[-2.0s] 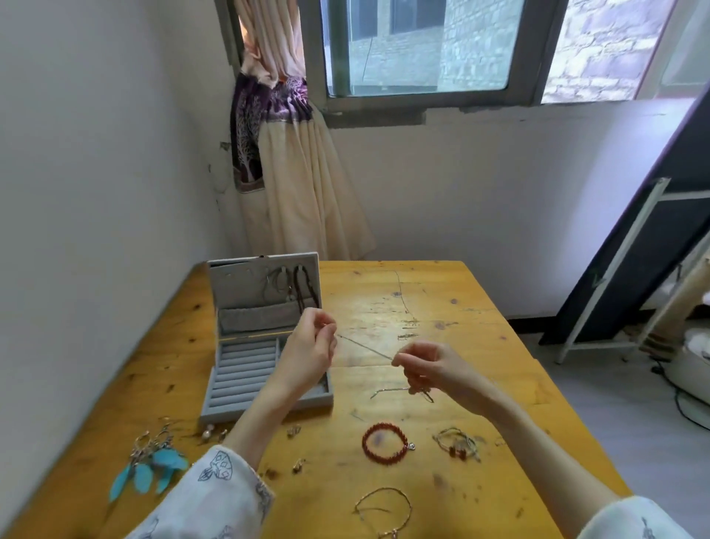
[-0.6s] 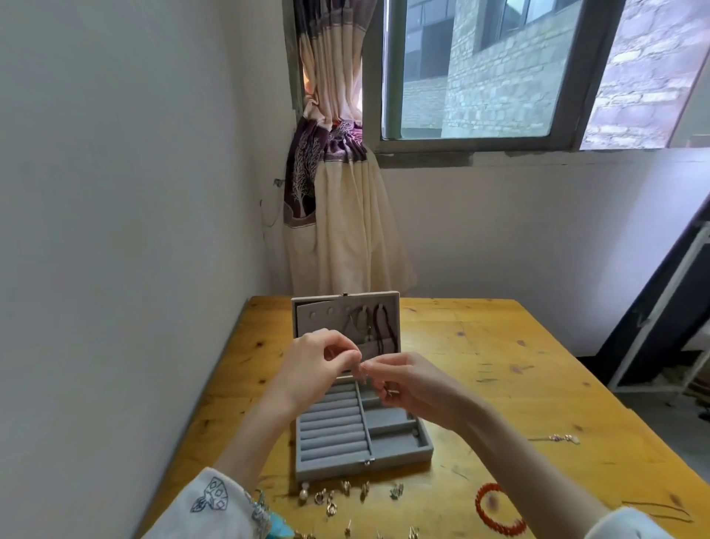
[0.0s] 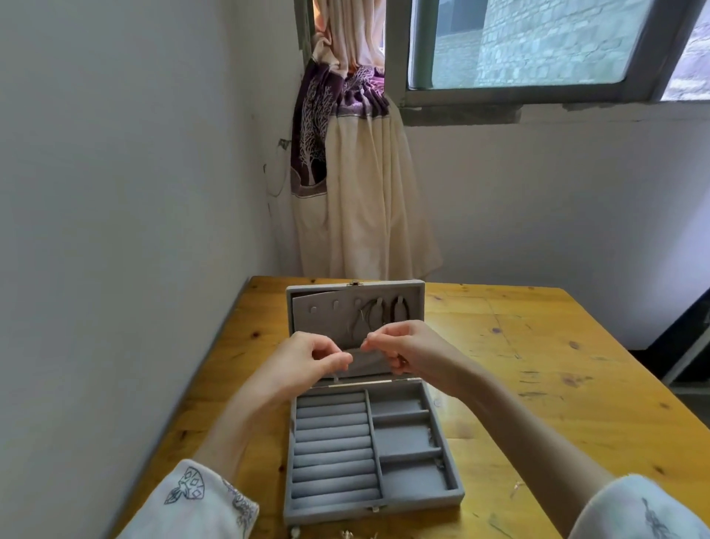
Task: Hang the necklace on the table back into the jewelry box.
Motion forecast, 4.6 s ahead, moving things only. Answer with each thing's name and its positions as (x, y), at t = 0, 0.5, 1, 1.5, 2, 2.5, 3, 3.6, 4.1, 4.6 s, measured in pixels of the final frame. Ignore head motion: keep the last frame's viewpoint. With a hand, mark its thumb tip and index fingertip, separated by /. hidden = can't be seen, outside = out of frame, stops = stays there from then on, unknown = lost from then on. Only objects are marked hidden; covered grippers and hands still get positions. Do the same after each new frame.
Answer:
thin silver chain necklace: (353, 351) (348, 326) (339, 305) (358, 302) (358, 303) (353, 310) (356, 318) stops
left hand: (353, 355)/(352, 362) (349, 321)/(358, 322) (327, 289)/(327, 293) (345, 296)/(341, 299) (341, 298)/(334, 301) (324, 319)/(327, 314) (333, 302)/(329, 294) (330, 324)/(332, 300) (330, 325)/(332, 306) (333, 327)/(335, 284)
right hand: (364, 335)/(358, 351) (352, 297)/(349, 312) (348, 301)/(342, 313) (369, 298)/(370, 310) (369, 296)/(370, 309) (361, 321)/(360, 329) (361, 334)/(364, 331) (362, 328)/(367, 334) (350, 341)/(351, 345) (372, 355)/(364, 348)

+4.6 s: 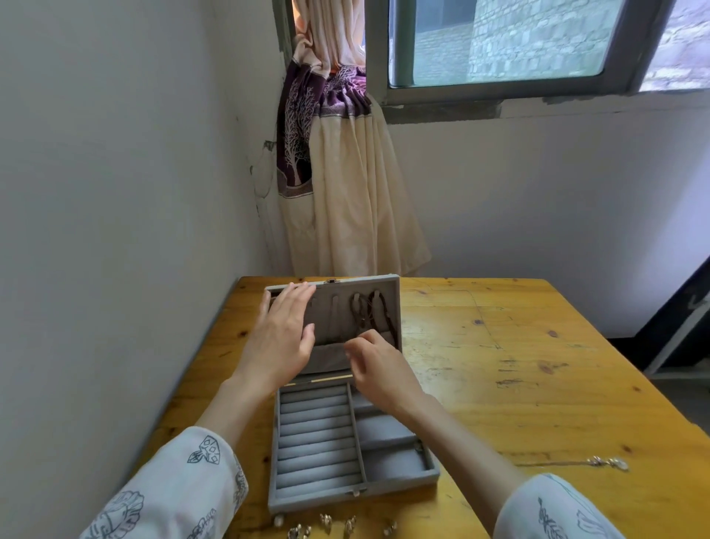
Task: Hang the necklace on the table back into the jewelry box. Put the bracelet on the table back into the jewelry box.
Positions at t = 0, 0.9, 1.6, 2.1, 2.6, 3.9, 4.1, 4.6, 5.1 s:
red bead bracelet: hidden outside outside (387, 388) (375, 385) stops
pale green cord bracelet with red beads: hidden outside outside hidden hidden outside outside (480, 505) (383, 413)
left hand: (310, 321)/(311, 280) outside outside/(550, 530) (368, 382)/(371, 377) (361, 380)/(363, 374) outside/(510, 526) outside/(525, 516) (452, 499)/(446, 480) (369, 405)/(369, 401)
right hand: (348, 347)/(342, 341) outside outside (408, 382)/(403, 378) (393, 376)/(387, 378) outside outside (485, 488)/(485, 484) (397, 395)/(393, 397)

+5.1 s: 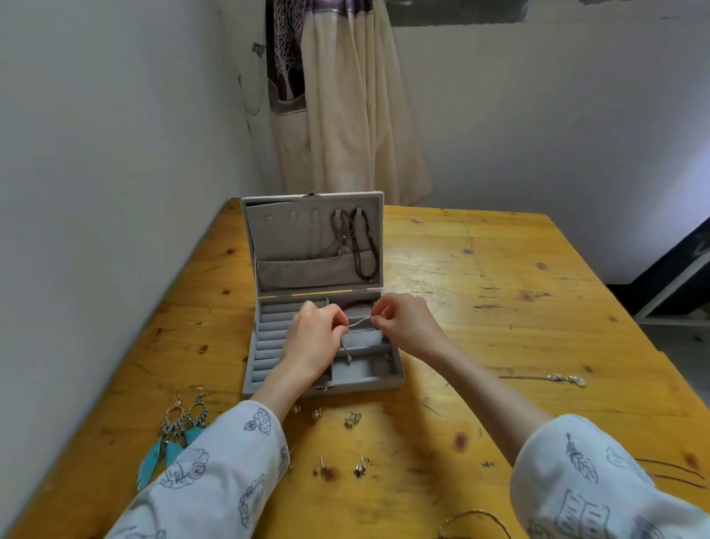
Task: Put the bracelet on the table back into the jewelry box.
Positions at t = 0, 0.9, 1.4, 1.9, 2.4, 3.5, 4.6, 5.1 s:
thin gold charm bracelet: (475, 526) (475, 526) (475, 526) (477, 538) (459, 483) (358, 328) stops
thin dark chain bracelet: (672, 472) (672, 472) (672, 472) (672, 472) (672, 472) (672, 472) (672, 472) (561, 497)
left hand: (346, 319)/(346, 316) (342, 319)/(345, 308) (445, 478)/(445, 461) (466, 506)/(460, 509) (442, 496)/(444, 469) (340, 314)/(344, 313) (506, 496)/(497, 439) (502, 499)/(494, 441)
right hand: (373, 312)/(370, 313) (385, 322)/(379, 316) (472, 453)/(465, 445) (489, 502)/(490, 502) (474, 465)/(467, 464) (380, 317)/(374, 319) (615, 452)/(600, 435) (575, 507)/(553, 480)

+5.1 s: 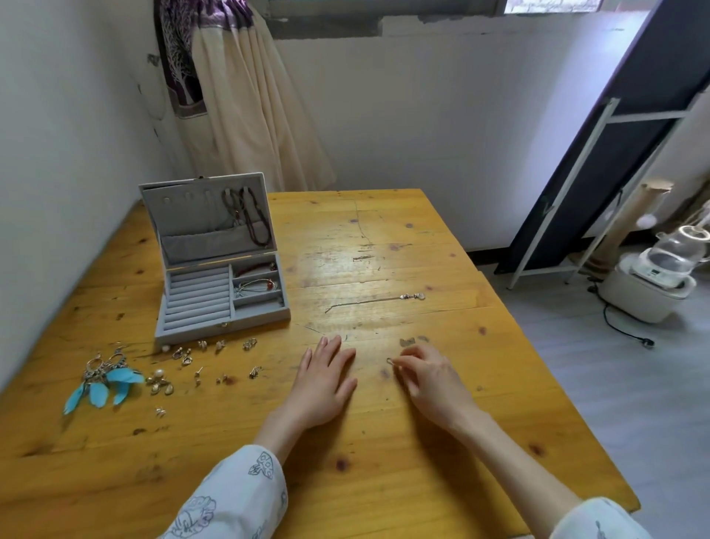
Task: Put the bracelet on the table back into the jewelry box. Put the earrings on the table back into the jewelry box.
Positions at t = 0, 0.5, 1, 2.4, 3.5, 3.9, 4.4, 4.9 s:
thin dark chain bracelet: (393, 362) (408, 360) (381, 349) (264, 304) (248, 308) stops
small silver stud earring: (247, 347) (247, 347) (247, 347) (247, 347) (247, 347) (247, 347) (247, 345) (178, 296)
small silver stud earring: (253, 342) (253, 342) (253, 342) (253, 342) (253, 342) (253, 342) (260, 341) (226, 287)
left hand: (355, 373)/(354, 340) (400, 353)/(395, 349) (378, 345)/(382, 334) (245, 297)/(252, 300) (178, 370)/(190, 359) (198, 358)/(208, 343) (243, 329)/(245, 320) (175, 286)/(176, 281)
right hand: (399, 364)/(391, 355) (418, 345)/(417, 347) (378, 334)/(377, 346) (276, 292)/(272, 288) (242, 347)/(239, 345) (259, 339)/(256, 326) (262, 337)/(259, 336) (225, 283)/(224, 280)

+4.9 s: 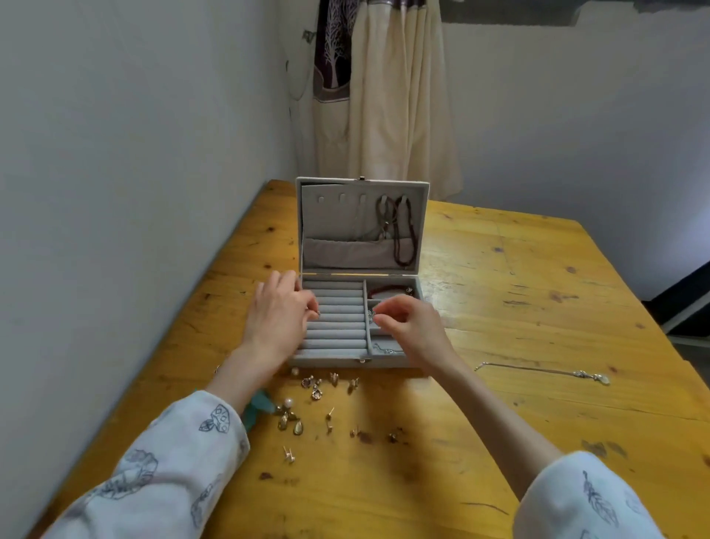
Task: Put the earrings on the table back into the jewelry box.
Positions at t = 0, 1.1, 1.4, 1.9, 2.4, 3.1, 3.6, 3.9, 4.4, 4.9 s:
small silver stud earring: (316, 315) (312, 291) stops
small silver stud earring: (373, 318) (322, 285) stops
white pearl earring: (295, 371) (295, 371) (295, 371) (295, 371) (295, 371) (291, 373) (299, 368) (347, 307) (346, 284) (343, 286)
white pearl earring: (288, 402) (288, 402) (288, 402) (288, 402) (288, 402) (288, 389) (287, 380) (303, 330) (332, 284) (332, 284)
left hand: (318, 304)/(317, 297) (310, 279)/(309, 271) (314, 278)/(311, 273) (311, 278)/(314, 272) (302, 297)/(305, 280) (297, 379)/(297, 364) (291, 369)/(289, 360) (308, 328)/(307, 324) (331, 279)/(335, 272) (331, 276)/(336, 270)
right hand: (373, 313)/(370, 308) (328, 281)/(317, 283) (328, 279)/(317, 279) (329, 278)/(320, 279) (332, 303)/(328, 296) (292, 389)/(290, 385) (294, 372)/(293, 366) (346, 308)/(341, 303) (347, 280)/(344, 278) (346, 280)/(339, 278)

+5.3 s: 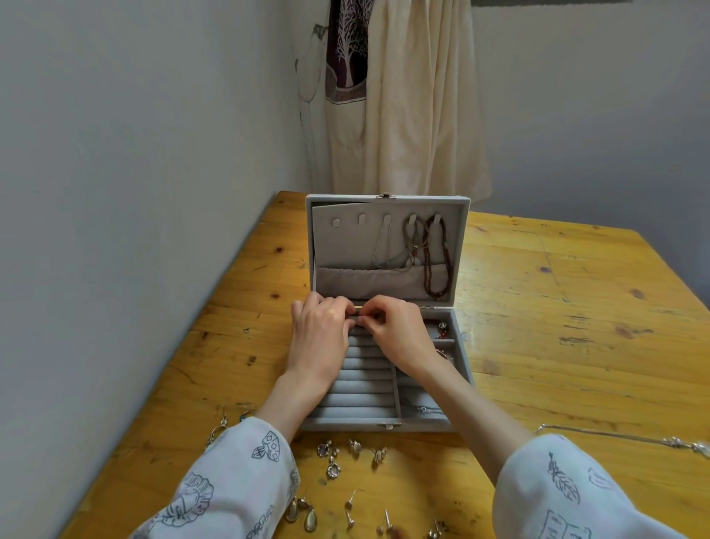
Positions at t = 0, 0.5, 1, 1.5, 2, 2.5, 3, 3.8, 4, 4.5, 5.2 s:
silver flower drop earring: (324, 449) (324, 449) (324, 449) (322, 436) (320, 422) (362, 347) (367, 332) (377, 325) stops
silver flower drop earring: (333, 469) (333, 469) (333, 469) (342, 465) (353, 460) (386, 356) (381, 335) (388, 328) stops
left hand: (355, 313)/(354, 301) (349, 318)/(356, 299) (314, 420)/(325, 403) (331, 432)/(331, 409) (321, 416)/(325, 409) (358, 338)/(360, 337) (365, 323)/(361, 321) (370, 316)/(369, 317) (373, 318)/(369, 315) (372, 319)/(371, 307) (370, 327)/(372, 307)
right hand: (360, 315)/(358, 311) (377, 318)/(368, 300) (355, 421)/(346, 413) (337, 436)/(329, 427) (350, 426)/(345, 419) (383, 334)/(384, 336) (379, 315)/(378, 319) (392, 314)/(383, 308) stops

